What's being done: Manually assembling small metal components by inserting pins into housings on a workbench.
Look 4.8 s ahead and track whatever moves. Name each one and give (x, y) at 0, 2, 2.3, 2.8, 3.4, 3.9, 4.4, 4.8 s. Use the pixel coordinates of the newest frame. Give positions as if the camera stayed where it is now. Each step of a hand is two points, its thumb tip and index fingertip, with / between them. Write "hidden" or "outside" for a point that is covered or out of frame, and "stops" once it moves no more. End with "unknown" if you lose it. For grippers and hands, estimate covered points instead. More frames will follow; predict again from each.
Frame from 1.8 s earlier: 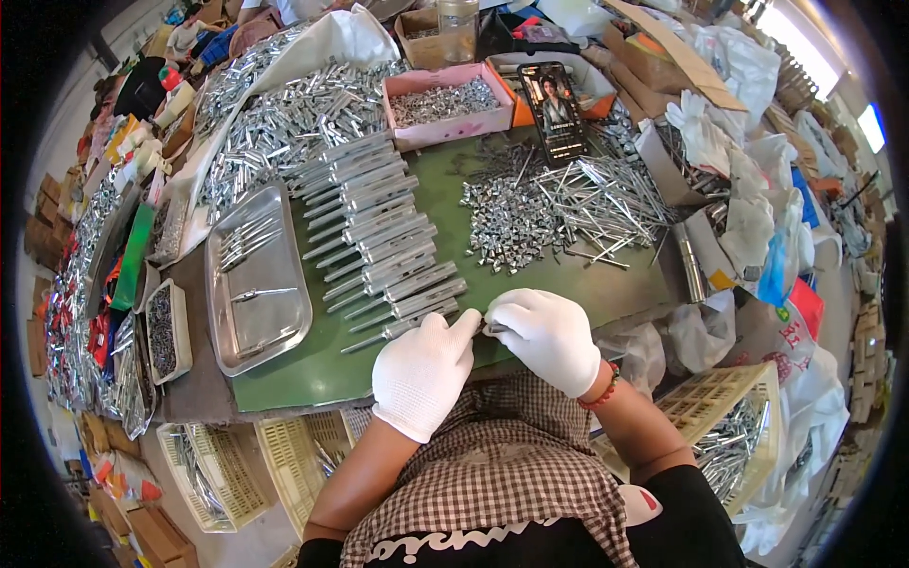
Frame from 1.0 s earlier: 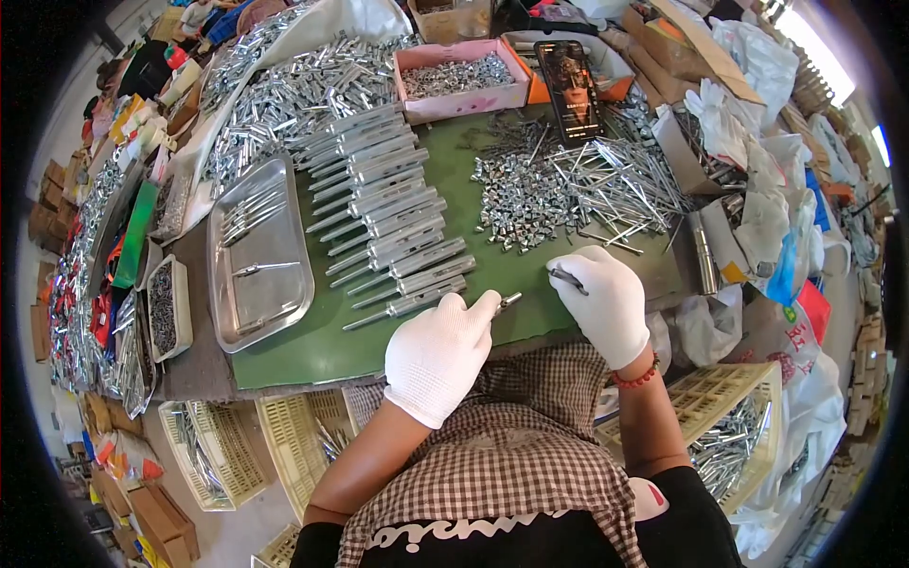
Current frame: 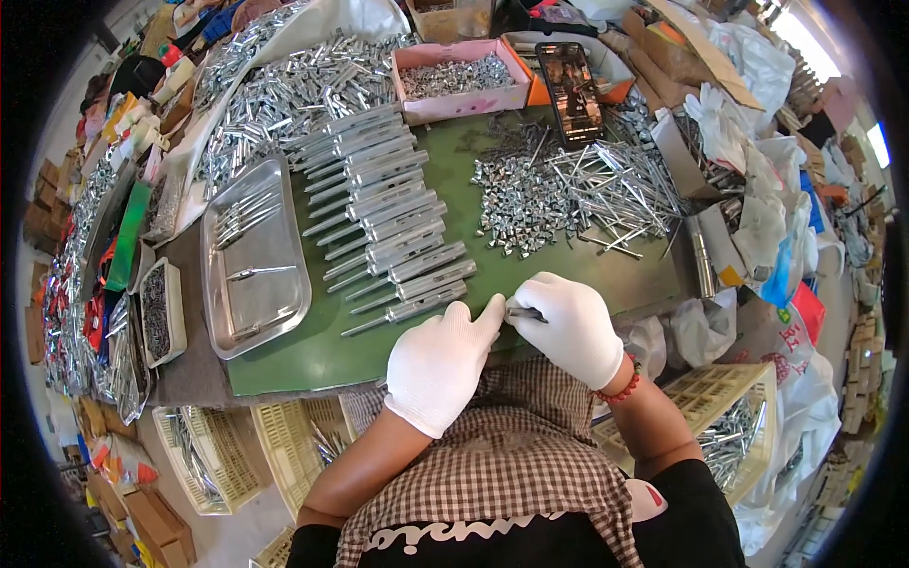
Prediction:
small dark metal hand tool: (525, 312) (527, 252) (527, 271) (540, 304) (547, 301) (579, 228) (547, 177) (540, 177)
metal latch housing with pin: hidden (387, 203) (403, 205) (472, 324) (477, 322) (494, 324) stops
left hand: (483, 336)/(493, 304) (388, 209)/(382, 191) (394, 226)/(391, 207) (479, 341)/(486, 299) (469, 333)/(487, 307) (479, 336)/(493, 320) stops
right hand: (516, 316)/(519, 310) (508, 258)/(495, 261) (519, 274)/(490, 259) (519, 310)/(513, 310) (526, 312)/(523, 301) (563, 231)/(559, 223) (547, 182)/(549, 178) (544, 183)/(547, 180)

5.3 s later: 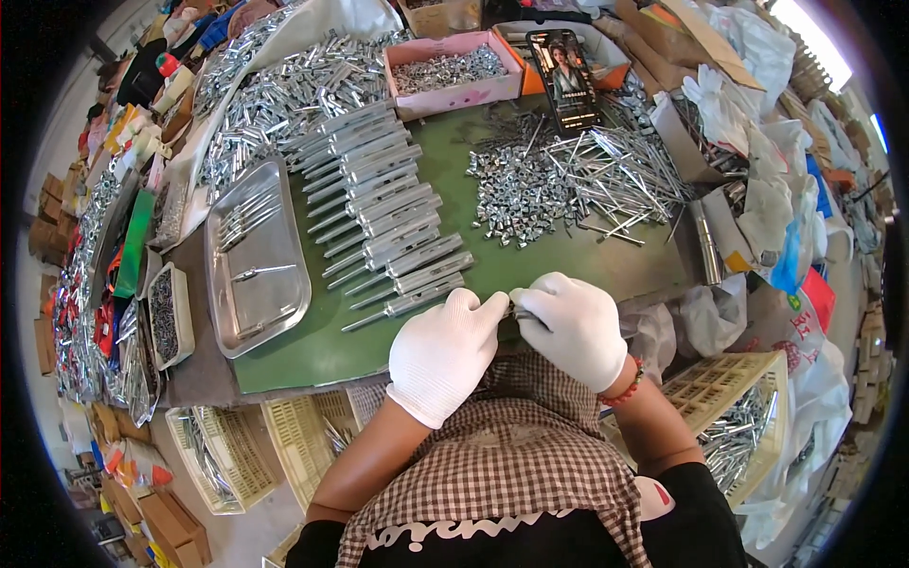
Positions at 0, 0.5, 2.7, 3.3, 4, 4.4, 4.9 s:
small dark metal hand tool: (528, 314) (570, 270) (551, 289) (544, 306) (538, 305) (540, 297) (542, 284)
metal latch housing with pin: (506, 311) (503, 309) (503, 309) (502, 311) (509, 308) (506, 304) (469, 328)
right hand: (521, 317)/(521, 307) (552, 266)/(553, 259) (546, 287)/(540, 273) (527, 309)/(526, 302) (524, 311)/(528, 305) (552, 253)/(540, 274) (554, 245)/(530, 293)

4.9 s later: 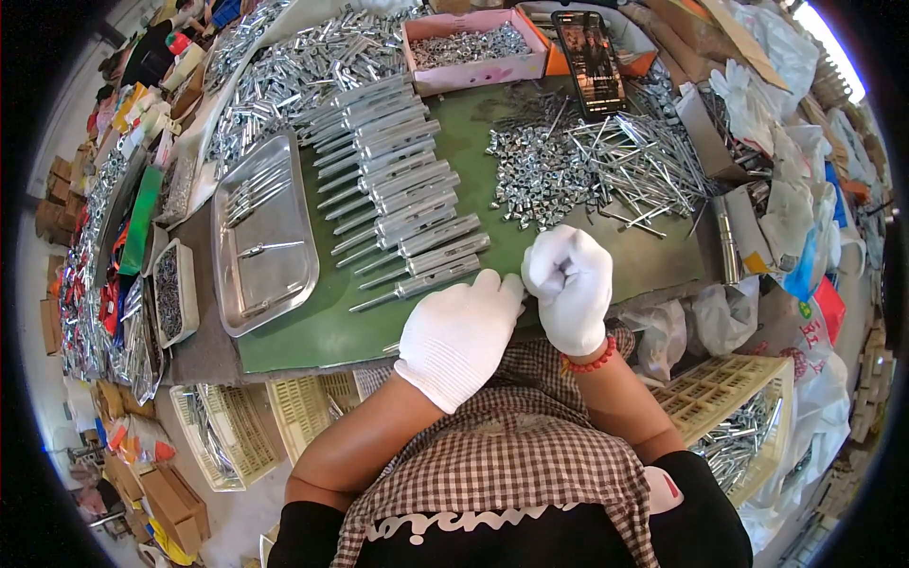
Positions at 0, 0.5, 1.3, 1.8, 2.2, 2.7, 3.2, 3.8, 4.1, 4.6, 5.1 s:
small dark metal hand tool: (562, 271) (577, 258) (582, 275) (559, 278) (555, 287) (566, 287) (588, 242) (567, 233) (543, 296) stops
metal latch housing with pin: (483, 312) (349, 402) hidden hidden hidden hidden hidden hidden hidden hidden hidden
metal latch housing with pin: (428, 280) (428, 280) (451, 284) (498, 303) (492, 307) (493, 302) (508, 303) stops
left hand: (508, 311)/(505, 301) (362, 402)/(352, 395) (447, 297)/(444, 277) (496, 325)/(496, 289) (484, 320)/(497, 293) (484, 315)/(502, 287) (488, 315)/(499, 299) (495, 309)/(502, 293) stops
right hand: (577, 231)/(550, 280) (573, 222)/(568, 233) (572, 257)/(546, 242) (538, 285)/(521, 285) (532, 298)/(537, 292) (540, 298)/(537, 286) (567, 239)/(568, 228) (547, 237)/(549, 225) (530, 299)/(531, 290) stops

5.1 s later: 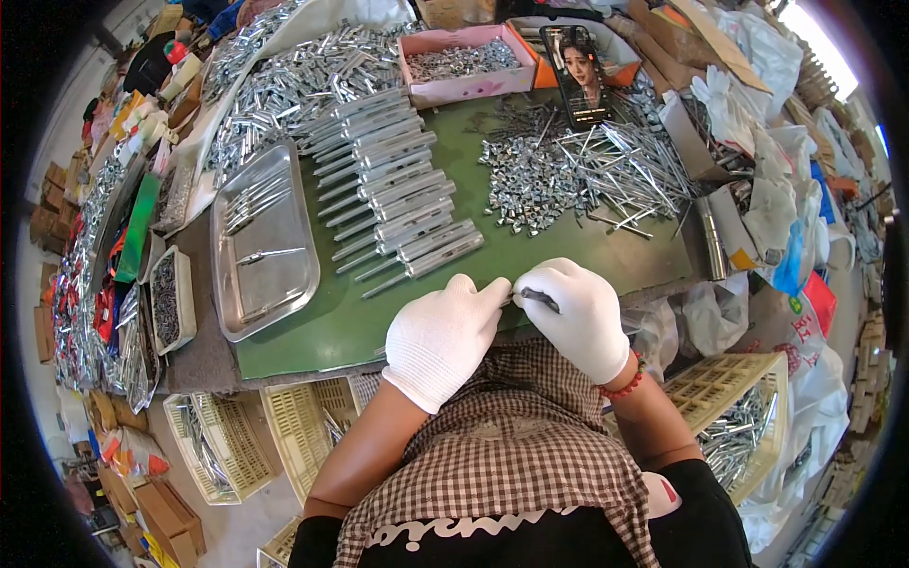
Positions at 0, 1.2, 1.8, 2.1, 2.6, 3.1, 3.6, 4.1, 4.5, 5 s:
small dark metal hand tool: (540, 297) (606, 208) (648, 210) (595, 214) (575, 246) (531, 293) (570, 234) (557, 259) (563, 239) (540, 243)
metal latch housing with pin: (504, 301) (505, 295) (505, 294) (507, 292) (504, 293) (507, 295) (510, 289) (464, 321) (331, 409) hidden
left hand: (489, 312)/(494, 293) (490, 311)/(494, 296) (488, 311)/(493, 297) (491, 311)/(494, 298) (490, 310)/(495, 296) (489, 311)/(496, 294) (493, 310)/(503, 285) (499, 309)/(497, 300) (340, 410)/(329, 402) (452, 275)/(446, 253)
right hand: (525, 298)/(526, 291) (595, 210)/(603, 207) (631, 203)/(635, 200) (583, 217)/(593, 217) (563, 250)/(566, 242) (521, 295)/(527, 292) (568, 211)/(535, 246) (571, 224)/(542, 270) (577, 207)/(547, 249) (528, 237)/(509, 241)

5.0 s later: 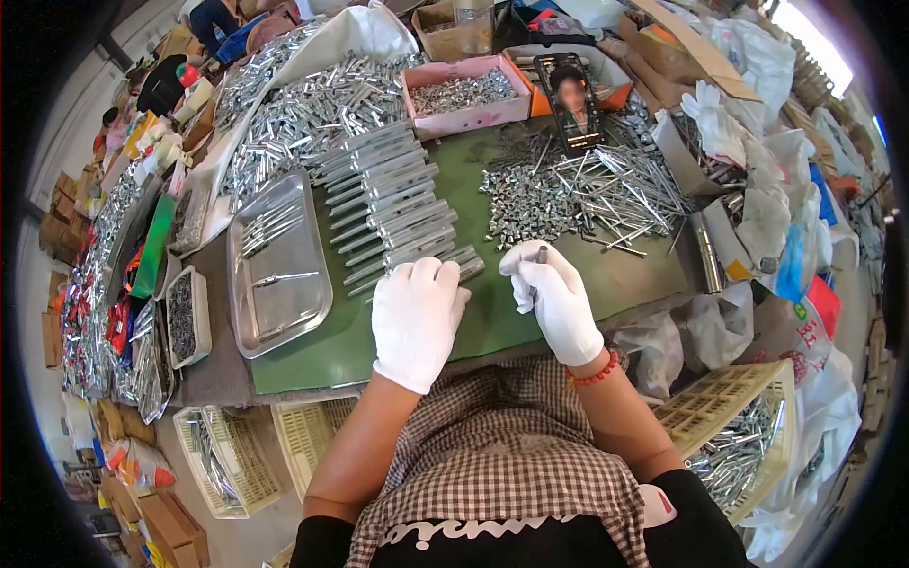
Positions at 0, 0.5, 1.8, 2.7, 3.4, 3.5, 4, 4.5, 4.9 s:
small dark metal hand tool: (538, 266) (539, 282) (521, 177) (541, 186) (541, 296) (531, 310) (562, 297) (567, 255) (562, 291)
metal latch housing with pin: (452, 275) (474, 301) (504, 318) stops
left hand: (457, 298)/(451, 277) (474, 323)/(469, 297) (486, 333)/(496, 316) stops
right hand: (527, 261)/(509, 265) (528, 285)/(510, 275) (526, 182)/(529, 176) (539, 192)/(545, 189) (528, 298)/(527, 285) (521, 314)/(520, 302) (541, 301)/(542, 290) (552, 256)/(555, 250) (544, 294)/(545, 288)

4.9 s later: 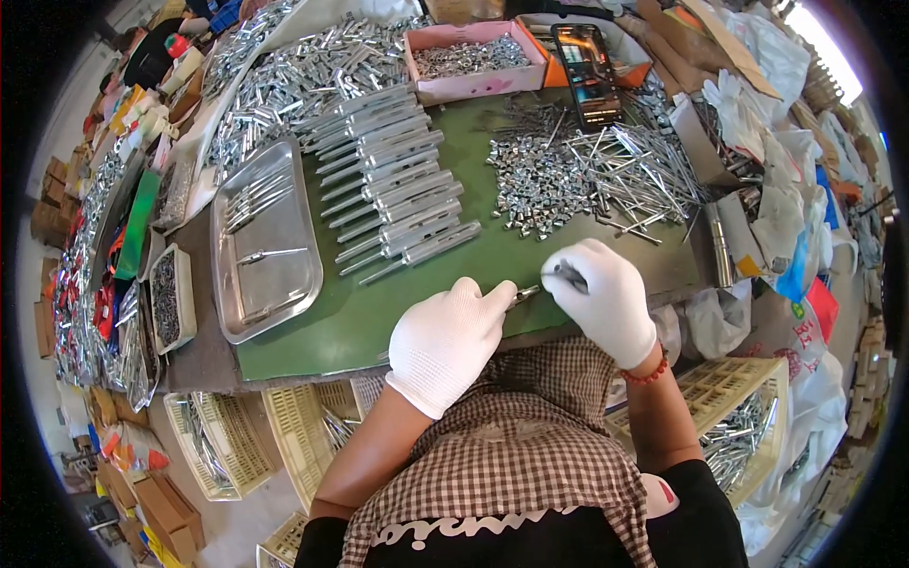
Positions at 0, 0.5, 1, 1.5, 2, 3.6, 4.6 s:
small dark metal hand tool: (571, 275) (536, 302) (542, 294) (569, 248) (586, 256) (561, 263) (558, 285)
metal latch housing with pin: (510, 298) (512, 302) (515, 297) (512, 296) (479, 310) hidden hidden
metal latch housing with pin: (430, 247) (430, 247) (430, 247) (430, 247) (430, 247) (498, 297) (501, 306)
left hand: (493, 313)/(501, 299) (492, 314)/(500, 303) (496, 315)/(508, 287) (498, 315)/(503, 293) (491, 314)/(479, 309) (495, 317)/(492, 288) (492, 315)/(510, 293)
right hand: (552, 278)/(553, 272) (531, 303)/(529, 297) (533, 296)/(544, 293) (580, 215)/(546, 260) (607, 227)/(569, 276) (549, 264)/(526, 276) (540, 295)/(542, 291)

